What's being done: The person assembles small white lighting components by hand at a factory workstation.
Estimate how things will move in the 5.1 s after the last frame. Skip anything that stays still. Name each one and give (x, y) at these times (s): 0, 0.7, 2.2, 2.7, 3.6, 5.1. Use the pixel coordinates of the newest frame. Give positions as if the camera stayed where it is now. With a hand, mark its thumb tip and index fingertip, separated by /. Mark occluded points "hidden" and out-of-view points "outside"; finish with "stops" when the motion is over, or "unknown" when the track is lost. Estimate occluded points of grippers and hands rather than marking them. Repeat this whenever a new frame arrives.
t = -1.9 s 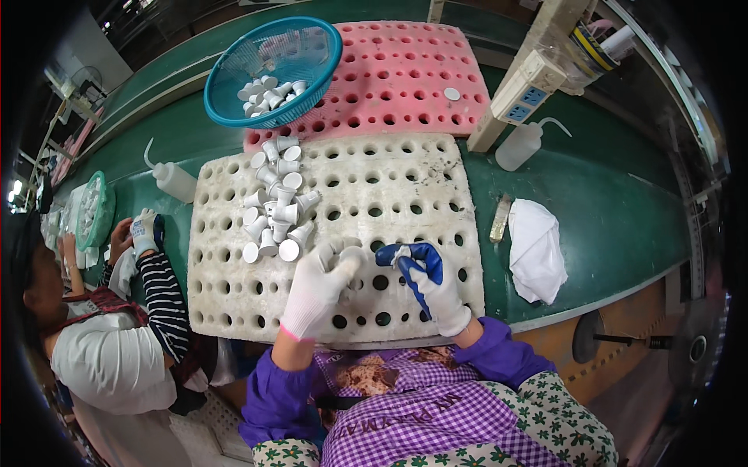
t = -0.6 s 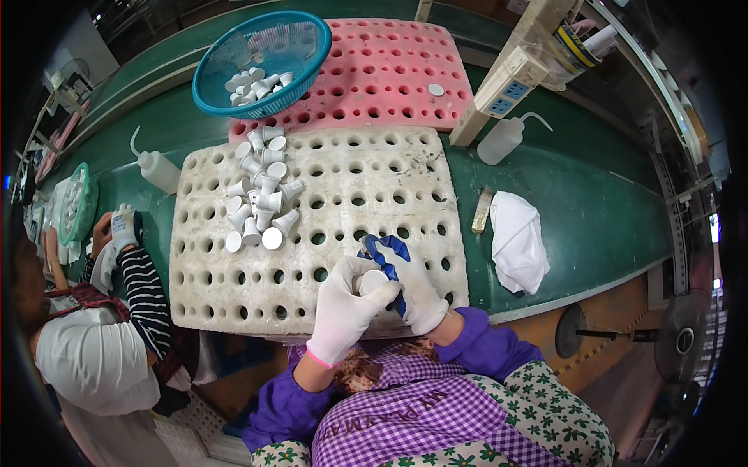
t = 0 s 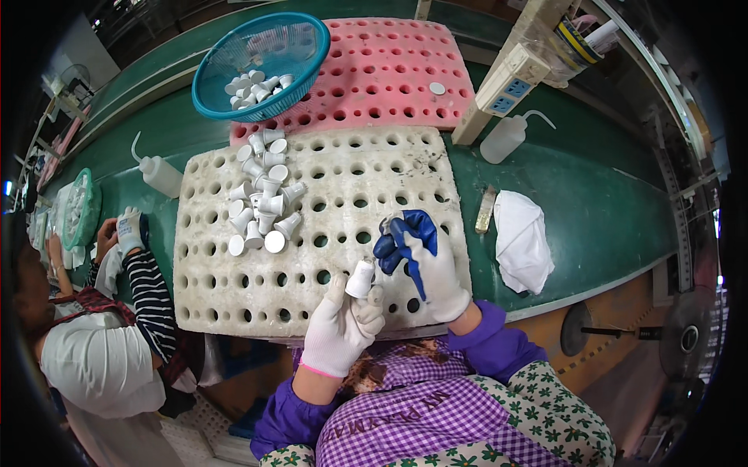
small white bulb: (360, 279) (362, 272) (255, 49) hidden hidden hidden
small white bulb: (275, 242) (275, 242) (275, 242) (274, 241) (383, 282) (371, 276)
small whitish wiping cloth: (395, 229) (381, 256) (381, 246) (377, 249) (373, 247) hidden
left hand: (334, 274)/(369, 272) (357, 281)/(360, 275) (262, 99)/(231, 76) (290, 252)/(270, 242) (389, 297)/(375, 272) (369, 290)/(370, 267)
right hand: (397, 231)/(390, 226) (383, 268)/(375, 259) (377, 256)/(374, 245) (373, 263)/(372, 247) (371, 263)/(367, 244) (365, 268)/(362, 236)

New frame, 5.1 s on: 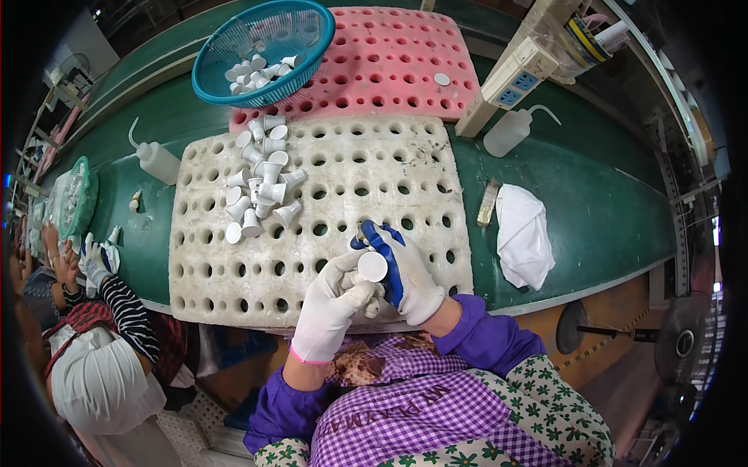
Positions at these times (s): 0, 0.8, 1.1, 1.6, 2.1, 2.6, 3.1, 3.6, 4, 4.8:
small white bulb: (372, 266) (360, 265) (362, 277) (348, 266) (356, 263) (359, 266) (370, 271) (373, 267) (378, 269) (374, 263)
small whitish wiping cloth: hidden hidden hidden hidden (374, 242) (375, 245) (389, 251) hidden hidden (397, 244)
left hand: (370, 280)/(370, 257) (365, 259)/(366, 268) (340, 259)/(362, 265) (322, 263)/(356, 258) (337, 273)/(359, 263) (371, 276)/(352, 258) (340, 267)/(375, 266) (390, 280)/(365, 257) (362, 262)/(372, 262) (358, 264)/(373, 262)
right hand: (366, 258)/(363, 225) (364, 242)/(356, 241) (364, 233)/(364, 237) (389, 221)/(381, 218) (375, 256)/(365, 242) (368, 257)/(368, 246) (384, 263)/(388, 255) (396, 245)/(386, 248) (398, 248)/(385, 254) (391, 253)/(389, 249)

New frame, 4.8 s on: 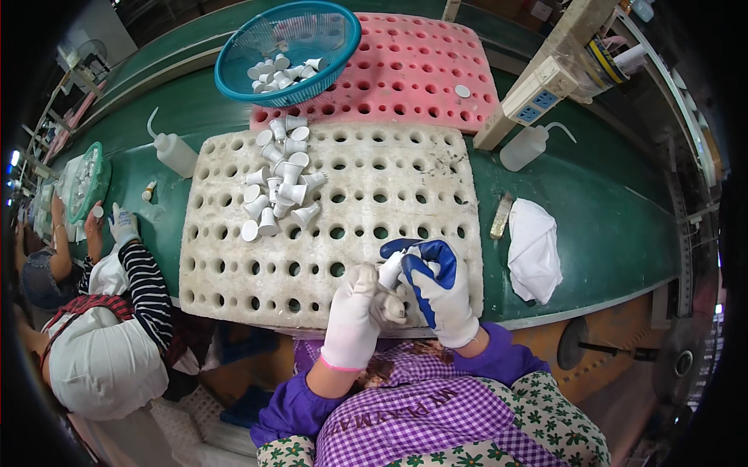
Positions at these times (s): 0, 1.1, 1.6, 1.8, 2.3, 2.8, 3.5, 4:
small white bulb: (305, 215) (307, 221) (359, 267) (374, 272) (376, 269) (383, 268) (394, 269) (399, 273)
small whitish wiping cloth: (413, 252) (399, 244) (397, 245) (394, 252) (396, 252) (406, 243) (409, 251) (415, 259)
left hand: (375, 269)/(388, 268) (310, 236)/(301, 220) (327, 270)/(359, 260) (340, 275)/(374, 265) (354, 275)/(368, 257) (359, 274)/(375, 260) (389, 282)/(378, 262) (384, 282)/(392, 270)
right hand: (407, 260)/(405, 256) (399, 247)/(394, 234) (401, 256)/(390, 245) (397, 264)/(390, 251) (396, 268)/(388, 251) (401, 256)/(403, 242) (401, 263)/(403, 253) (408, 268)/(412, 260)

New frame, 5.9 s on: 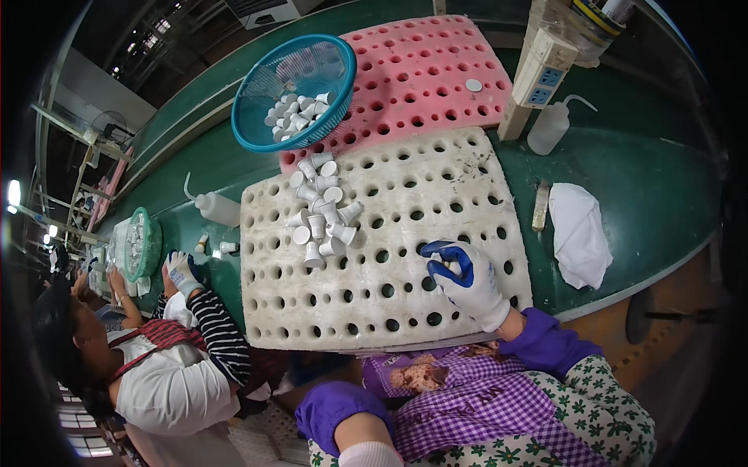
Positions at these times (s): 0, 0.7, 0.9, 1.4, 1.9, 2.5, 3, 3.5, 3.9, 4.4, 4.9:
small white bulb: (313, 255) (313, 255) (313, 255) (394, 287) (414, 285) (424, 282) (434, 279) (443, 265) (439, 276) (438, 290) (434, 289)
small whitish wiping cloth: (437, 258) (446, 257) (442, 258) (439, 246) (439, 257) (439, 263) hidden hidden hidden (461, 275) (457, 271)
left hand: (284, 298)/(267, 257) (332, 264)/(309, 249) (328, 264)/(315, 252) (398, 304)/(377, 282) (394, 296)/(410, 279) (427, 296)/(416, 277) (437, 273)/(432, 267) (420, 270)/(439, 252) (406, 272)/(435, 264) (427, 290)/(436, 277) (418, 288)/(438, 286)
right hand: (431, 269)/(433, 251) (441, 268)/(445, 256) (439, 269)/(442, 256) (444, 256)/(436, 249) (442, 268)/(435, 261) (437, 276)/(433, 266) (450, 266)/(446, 267) (468, 254)/(449, 258) (460, 263)/(456, 255) (455, 287)/(454, 273) (451, 280)/(457, 273)

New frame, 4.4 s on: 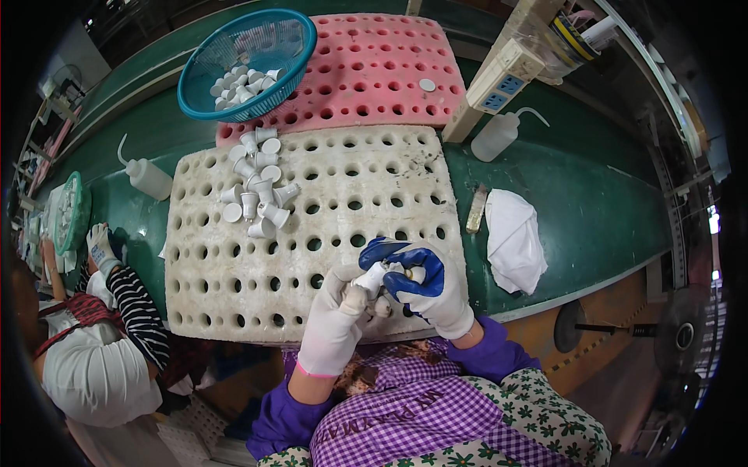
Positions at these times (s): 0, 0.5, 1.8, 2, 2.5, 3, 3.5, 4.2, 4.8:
small white bulb: (275, 215) (275, 215) (336, 275) (361, 276) (380, 273) (376, 279) (370, 279) (376, 283) (365, 286)
small whitish wiping cloth: (395, 267) (390, 264) (381, 241) hidden hidden hidden hidden hidden hidden
left hand: (358, 281)/(368, 269) (348, 278)/(369, 278) (332, 278)/(341, 268) (359, 283)/(368, 268) (357, 276)/(381, 261) (381, 290)/(379, 265) (381, 287)/(373, 281) (380, 300)/(376, 274) (349, 278)/(361, 287)
right hand: (388, 279)/(388, 265) (383, 272)/(390, 266) (380, 251)/(374, 242) (375, 254)/(367, 248) (388, 242)/(374, 242) (378, 245)/(368, 247) (369, 257)/(368, 256) (369, 264)/(362, 258) (358, 264)/(370, 244)

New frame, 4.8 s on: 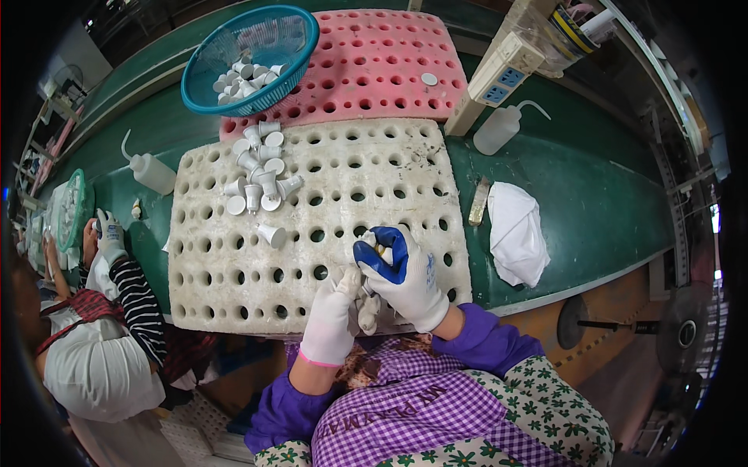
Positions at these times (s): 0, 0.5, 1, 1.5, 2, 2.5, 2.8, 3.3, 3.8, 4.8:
small white bulb: (367, 276) (351, 269) (354, 267) (362, 274) (360, 266) (230, 58) (230, 58) hidden hidden hidden
small white bulb: (272, 236) (272, 236) (272, 236) (272, 236) (272, 236) (272, 236) (278, 240) (316, 274) (332, 276) (359, 272)
small whitish wiping cloth: hidden (378, 235) (371, 250) (383, 255) (379, 248) (387, 233) (381, 236) (391, 233) (380, 246) (378, 252)
left hand: (351, 269)/(364, 278) (323, 271)/(356, 267) (362, 278)/(347, 266) (332, 278)/(368, 271) (368, 280)/(354, 263) (277, 161)/(261, 140) (285, 242)/(281, 235) (290, 274)/(314, 258) (305, 279)/(333, 260) (359, 281)/(353, 269)
right hand: (361, 255)/(373, 235) (384, 238)/(374, 237) (368, 264)/(363, 250) (378, 266)/(381, 259) (375, 255)/(374, 249) (382, 242)/(379, 228) (378, 249)/(377, 237) (391, 241)/(385, 234) (380, 262)/(376, 243) (378, 264)/(375, 252)

